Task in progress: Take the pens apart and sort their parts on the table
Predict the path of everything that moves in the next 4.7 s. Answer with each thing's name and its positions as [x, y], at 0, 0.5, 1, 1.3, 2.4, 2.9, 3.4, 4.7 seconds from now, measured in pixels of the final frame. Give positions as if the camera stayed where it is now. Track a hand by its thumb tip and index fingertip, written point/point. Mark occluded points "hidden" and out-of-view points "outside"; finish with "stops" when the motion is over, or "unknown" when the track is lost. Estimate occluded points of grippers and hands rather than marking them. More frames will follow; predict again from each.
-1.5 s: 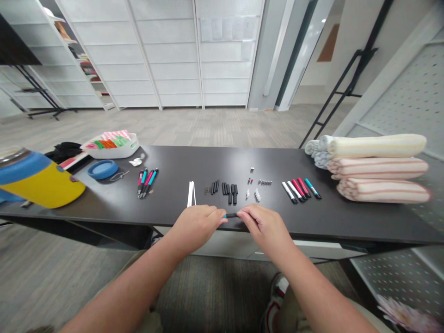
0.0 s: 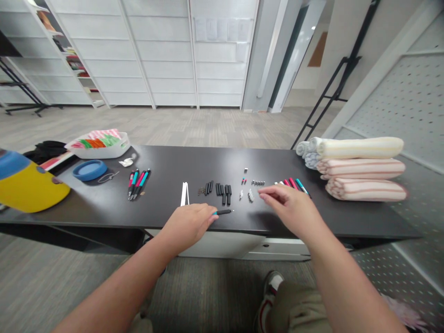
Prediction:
teal pen barrel: [217, 213] [217, 213] [217, 213] [220, 218] [221, 219] [229, 223] [220, 232] [199, 221]
black rubber pen grip: [224, 212] [224, 212] [224, 212] hidden hidden [236, 224] [232, 228] [238, 207]
small silver pen tip: [259, 191] [265, 183] stops
left hand: [215, 218]/[213, 217] [215, 218]/[214, 216] [215, 218]/[214, 216] [217, 221]/[216, 219] [220, 222]/[209, 225] [228, 235]/[219, 222] [220, 238]/[211, 241] [208, 219]/[203, 235]
right hand: [262, 196]/[258, 196] [271, 185]/[265, 183] [262, 188]/[259, 184] [225, 221]/[223, 216] [226, 220]/[222, 220] [224, 228]/[224, 231] [224, 234]/[222, 233] [236, 211]/[241, 199]

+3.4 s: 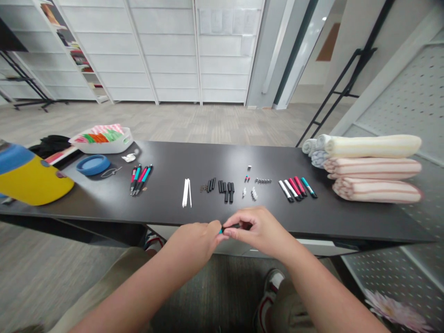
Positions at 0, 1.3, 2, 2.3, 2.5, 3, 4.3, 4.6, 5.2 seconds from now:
teal pen barrel: [222, 229] [201, 218] [202, 218] [200, 217] [206, 221] [216, 219] [216, 209] stops
black rubber pen grip: [234, 226] [241, 205] [237, 202] [234, 197] [234, 197] [234, 196] hidden hidden hidden
black pen front tube: hidden [210, 209] [212, 209] [210, 207] [216, 214] [222, 218] [225, 209] [222, 210] [221, 209]
left hand: [222, 236]/[213, 238] [210, 216]/[205, 232] [212, 217]/[206, 233] [210, 217]/[205, 231] [211, 224]/[206, 233] [214, 227]/[210, 225] [214, 215]/[208, 215] stops
right hand: [226, 232]/[224, 230] [239, 209]/[244, 197] [238, 205]/[236, 204] [236, 203]/[235, 201] [224, 215]/[222, 209] [223, 211]/[231, 226] [223, 213]/[223, 209] stops

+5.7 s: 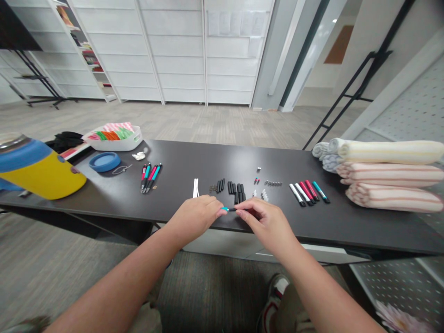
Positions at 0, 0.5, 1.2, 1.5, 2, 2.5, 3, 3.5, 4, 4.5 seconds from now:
teal pen barrel: [225, 209] [213, 204] [194, 196] [190, 192] [188, 190] hidden hidden hidden hidden [175, 192]
black pen front tube: [232, 210] [241, 203] [237, 199] hidden hidden hidden hidden hidden hidden hidden
white ink refill: hidden [232, 204] [211, 186] [206, 181] [203, 179] [209, 185] [208, 182] [215, 195] [216, 203] [190, 180]
left hand: [224, 213]/[218, 214] [218, 208]/[229, 203] [203, 192]/[209, 189] [199, 188]/[203, 185] [195, 187]/[201, 185] [201, 191]/[205, 191] [199, 189]/[204, 188] [207, 200]/[210, 198] [206, 206]/[208, 206] [186, 185]/[187, 188]
right hand: [238, 211]/[234, 211] [246, 208]/[244, 204] [242, 204]/[240, 201] [229, 193]/[226, 193] [223, 192]/[219, 190] [221, 193]/[219, 191] [219, 194]/[216, 191] [217, 199]/[218, 192] [240, 206]/[236, 204] [231, 205]/[229, 201]

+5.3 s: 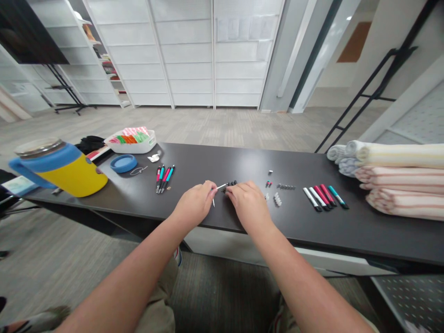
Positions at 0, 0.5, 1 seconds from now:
white ink refill: [221, 186] [224, 201] [221, 190]
left hand: [215, 191]/[215, 193] [215, 203]/[217, 201] [199, 192]/[202, 192]
right hand: [229, 194]/[228, 193] [234, 204]/[230, 204] [230, 200]/[233, 206]

